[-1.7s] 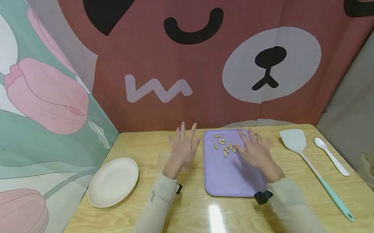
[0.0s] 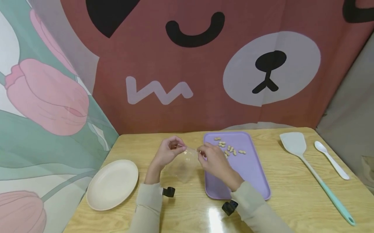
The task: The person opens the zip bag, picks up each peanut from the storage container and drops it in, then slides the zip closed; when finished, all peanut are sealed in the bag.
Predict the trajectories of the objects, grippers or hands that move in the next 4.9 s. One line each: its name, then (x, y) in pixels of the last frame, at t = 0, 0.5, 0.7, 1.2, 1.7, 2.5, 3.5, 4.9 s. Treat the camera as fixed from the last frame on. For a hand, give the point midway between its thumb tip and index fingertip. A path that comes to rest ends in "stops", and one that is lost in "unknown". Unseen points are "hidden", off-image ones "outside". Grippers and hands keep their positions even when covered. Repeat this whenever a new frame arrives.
clear zip bag: (186, 164) (191, 157) (193, 158) (193, 160) (193, 158) (193, 155) stops
left hand: (187, 148) (190, 143) (195, 146) (195, 149) (196, 151) (189, 150) (198, 148) (196, 149)
right hand: (200, 154) (201, 152) (198, 152) (194, 150) (196, 150) (201, 148) (202, 148) (242, 152)

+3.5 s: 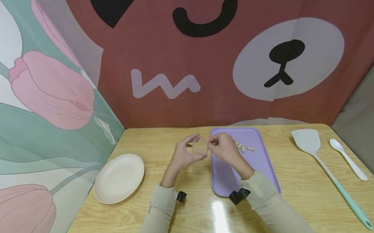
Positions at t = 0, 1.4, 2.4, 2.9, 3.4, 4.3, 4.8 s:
peanut in shell: (251, 149) (249, 148) (199, 136) (194, 139) hidden hidden hidden
right hand: (210, 144) (251, 149) (201, 137) (195, 140) (209, 137) (244, 148) (244, 149)

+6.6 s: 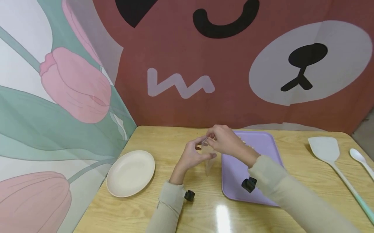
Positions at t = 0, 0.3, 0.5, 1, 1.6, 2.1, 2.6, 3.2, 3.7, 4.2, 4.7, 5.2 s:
peanut in shell: (245, 157) (245, 157) (245, 157) (244, 156) (242, 155) hidden hidden (208, 138) (207, 140) hidden hidden hidden
right hand: (208, 140) (220, 134) (235, 134) (245, 152) (245, 156) (246, 149) (225, 135) (208, 139) (208, 141) (232, 136) (247, 153) (247, 154)

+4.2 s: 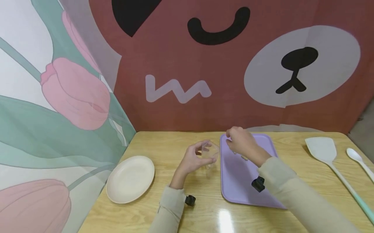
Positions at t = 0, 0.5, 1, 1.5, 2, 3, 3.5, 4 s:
peanut in shell: (244, 157) (244, 157) (242, 154) (234, 141) (211, 142) hidden hidden hidden
right hand: (229, 139) (246, 155) (245, 156) (238, 145) (213, 143) (216, 139) (247, 142) (251, 153)

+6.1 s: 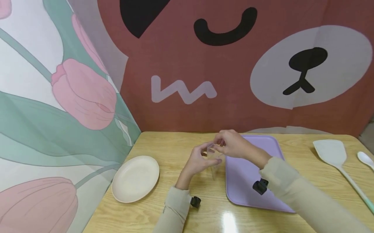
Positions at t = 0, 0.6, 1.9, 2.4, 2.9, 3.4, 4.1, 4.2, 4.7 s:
peanut in shell: (245, 147) (245, 147) (248, 146) (223, 137) (214, 143) (213, 145) hidden hidden hidden
right hand: (215, 147) (240, 137) (251, 148) (224, 140) (215, 147) (217, 145) (241, 144) (241, 147) (240, 153)

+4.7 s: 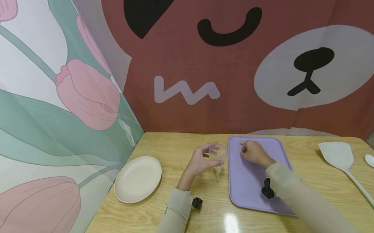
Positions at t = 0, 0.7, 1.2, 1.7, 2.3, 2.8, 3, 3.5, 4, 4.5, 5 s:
peanut in shell: (242, 154) (233, 139) (215, 142) (213, 147) hidden hidden hidden hidden hidden hidden hidden
peanut in shell: (248, 150) (248, 150) (248, 150) (248, 150) (248, 150) (248, 150) (248, 150) (246, 151) (231, 138) (215, 144) (214, 148)
right hand: (243, 154) (234, 140) (218, 144) (216, 148) (226, 140) (248, 147) (249, 150) (248, 151) (233, 140) (217, 147) (216, 148)

